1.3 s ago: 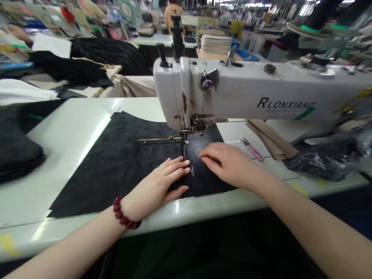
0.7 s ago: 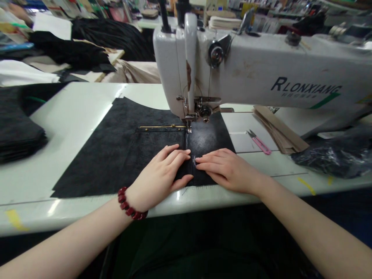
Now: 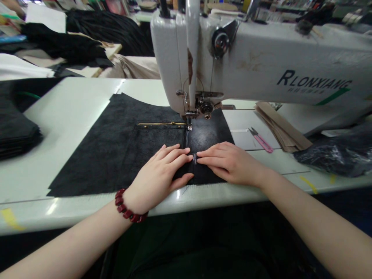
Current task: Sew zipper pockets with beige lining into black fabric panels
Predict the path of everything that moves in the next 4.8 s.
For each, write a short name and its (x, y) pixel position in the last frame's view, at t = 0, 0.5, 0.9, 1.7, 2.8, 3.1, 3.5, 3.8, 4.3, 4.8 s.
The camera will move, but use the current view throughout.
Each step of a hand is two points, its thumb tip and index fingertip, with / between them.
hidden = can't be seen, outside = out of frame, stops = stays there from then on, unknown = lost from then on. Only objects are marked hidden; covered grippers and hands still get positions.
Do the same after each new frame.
right hand: (211, 167)/(198, 162) (210, 172)/(195, 164) (208, 170)/(194, 165) (210, 169)/(196, 164) (211, 163)/(197, 161) (209, 168)/(196, 166) (208, 169)/(196, 166) (210, 171)/(195, 167) (213, 169)/(197, 163) (202, 153)/(192, 141)

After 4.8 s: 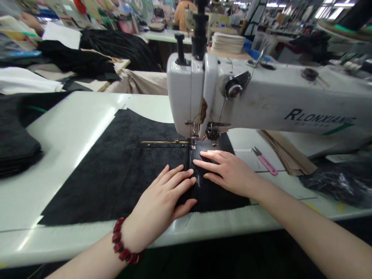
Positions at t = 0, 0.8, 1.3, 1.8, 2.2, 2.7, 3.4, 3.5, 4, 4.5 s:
black fabric panel with gold zipper: (144, 166) (144, 157) (146, 148) (146, 141) stops
left hand: (193, 200)/(196, 181) (191, 190)/(195, 173) (192, 180)/(193, 164) (193, 171)/(193, 157) (195, 172)/(191, 157) (194, 170)/(191, 158) (193, 169)/(192, 157) stops
right hand: (206, 175)/(196, 162) (203, 167)/(197, 153) (202, 159)/(205, 153) (203, 151)/(204, 149) (204, 166)/(197, 163) (204, 165)/(197, 162) stops

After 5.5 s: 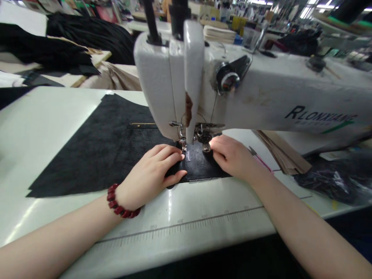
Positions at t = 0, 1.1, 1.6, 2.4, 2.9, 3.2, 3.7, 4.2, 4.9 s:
left hand: (186, 174)/(185, 160) (185, 174)/(185, 159) (184, 174)/(185, 161) (184, 173)/(188, 162) (183, 174)/(187, 162) (184, 174)/(188, 162) (184, 173)/(187, 161) (181, 176)/(188, 166) (170, 183)/(189, 176)
right hand: (216, 151)/(205, 152) (201, 166)/(188, 163) (202, 166)/(190, 164) (202, 165)/(189, 164) (202, 165)/(189, 164) (202, 165)/(190, 164) (201, 164)/(191, 164) (202, 164)/(191, 163) (202, 167)/(186, 162)

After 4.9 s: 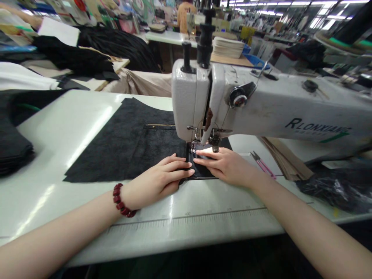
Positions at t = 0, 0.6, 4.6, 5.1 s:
black fabric panel with gold zipper: (145, 142) (146, 134) hidden hidden
left hand: (180, 179)/(196, 174) (180, 172)/(195, 167) outside outside
right hand: (209, 167)/(195, 162) (208, 159)/(199, 157) unknown

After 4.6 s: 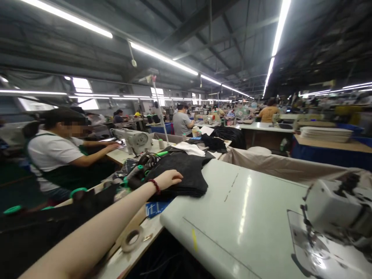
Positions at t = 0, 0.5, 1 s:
black fabric panel with beige lining: (185, 172) (185, 171) (206, 205)
left hand: (182, 181)/(181, 178) (193, 176)/(189, 179) (237, 219)/(245, 213)

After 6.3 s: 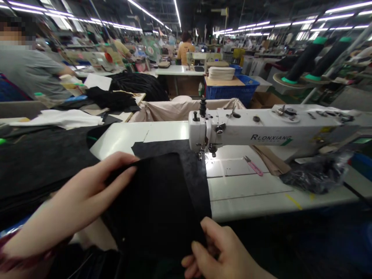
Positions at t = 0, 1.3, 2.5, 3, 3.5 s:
black fabric panel with beige lining: (163, 198) (168, 183) stops
left hand: (136, 176)/(140, 165) (193, 167)/(187, 166) stops
right hand: (192, 245)/(191, 251) (206, 191)/(199, 183) (205, 212)/(199, 209) (205, 213)/(198, 206) (203, 209)/(200, 190)

